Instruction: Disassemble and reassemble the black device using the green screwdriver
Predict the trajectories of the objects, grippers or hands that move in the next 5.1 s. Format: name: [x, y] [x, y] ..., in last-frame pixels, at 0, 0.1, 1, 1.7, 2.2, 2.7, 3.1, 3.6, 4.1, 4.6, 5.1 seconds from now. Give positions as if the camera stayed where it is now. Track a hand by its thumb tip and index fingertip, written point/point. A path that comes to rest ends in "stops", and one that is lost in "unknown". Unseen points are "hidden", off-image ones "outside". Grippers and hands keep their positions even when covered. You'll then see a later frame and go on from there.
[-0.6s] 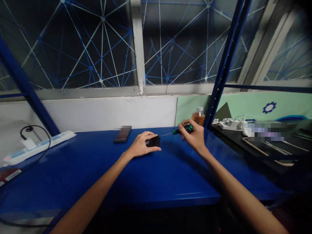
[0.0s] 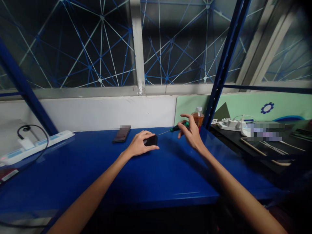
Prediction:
flat black device: [146, 142] [146, 141] [140, 149] stops
green and black screwdriver: [174, 129] [174, 129] [171, 140] [172, 143] [171, 142] [172, 142] [172, 143] [171, 141] stops
left hand: [159, 148]/[157, 136] [158, 148]/[156, 136] [158, 155]/[156, 142] stops
right hand: [179, 124]/[181, 117] [179, 125]/[181, 117] [173, 141]/[178, 140] [173, 138]/[178, 142] [174, 135]/[177, 140] [173, 136]/[179, 141] [174, 136]/[180, 141] [173, 137]/[178, 140] [173, 137]/[178, 140] [172, 140]/[177, 140] [172, 140]/[176, 136]

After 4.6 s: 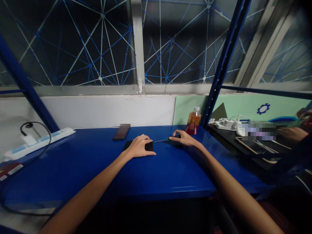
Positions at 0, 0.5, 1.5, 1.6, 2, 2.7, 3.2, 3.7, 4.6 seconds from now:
green and black screwdriver: [169, 139] [168, 138] [169, 139] [168, 138] [168, 139] [168, 139] [168, 139] [168, 141] [182, 132]
right hand: [170, 138]/[175, 138] [170, 138]/[174, 135] [170, 137]/[174, 137] [170, 134]/[177, 140] [170, 138]/[174, 139] [170, 136]/[173, 139] [170, 138]/[173, 139] [170, 141]/[172, 141] [185, 127]/[186, 130]

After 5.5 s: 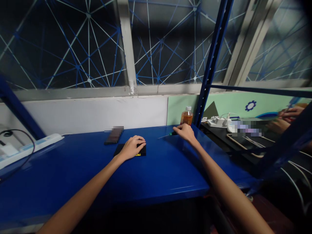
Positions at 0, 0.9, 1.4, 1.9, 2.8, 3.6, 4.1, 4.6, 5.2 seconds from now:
flat black device: [131, 150] [131, 150] [131, 150] [131, 150] [134, 146] [135, 143] stops
green and black screwdriver: [172, 135] [163, 139] [161, 139] [161, 140] [162, 139] [162, 137] stops
left hand: [145, 144]/[148, 145] [149, 147]/[148, 147] [149, 148]/[148, 148] [149, 147]/[150, 147] [145, 153]/[148, 139] [144, 146]/[145, 136] stops
right hand: [174, 128]/[176, 134] [165, 134]/[168, 139] [164, 135]/[165, 139] [164, 135]/[166, 139] [166, 133]/[168, 139] [165, 132]/[167, 137] [165, 136]/[167, 132] [165, 138]/[166, 132] [165, 132]/[165, 128]

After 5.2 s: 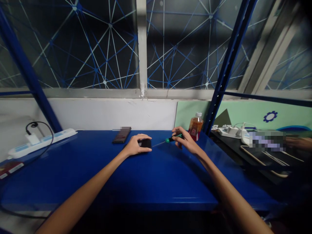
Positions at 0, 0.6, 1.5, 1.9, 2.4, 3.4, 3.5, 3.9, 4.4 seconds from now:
right hand: [173, 137]/[174, 132] [175, 133]/[175, 134] [175, 132]/[174, 130] [176, 131]/[174, 132] [176, 131]/[174, 130] [175, 133]/[175, 132] [175, 133]/[175, 134] [174, 135]/[175, 134] [172, 135]/[176, 131]

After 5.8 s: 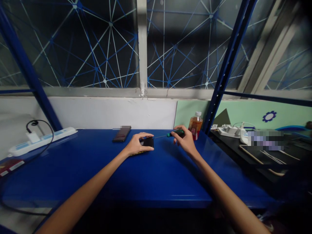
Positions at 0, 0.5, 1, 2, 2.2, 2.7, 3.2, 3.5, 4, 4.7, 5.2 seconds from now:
flat black device: [143, 143] [144, 144] [144, 144] [141, 152] stops
green and black screwdriver: [170, 135] [170, 134] [171, 135] [173, 147] stops
left hand: [153, 148]/[154, 137] [154, 149]/[155, 137] [154, 150]/[155, 138] [157, 162]/[160, 146] stops
right hand: [173, 132]/[175, 130] [173, 132]/[175, 130] [173, 131]/[175, 132] [173, 144]/[181, 150] [174, 153]/[180, 155] [170, 146]/[178, 154] [170, 154]/[175, 152] [169, 146]/[175, 150] [169, 153]/[175, 153] [170, 150]/[175, 151] [170, 149]/[176, 151]

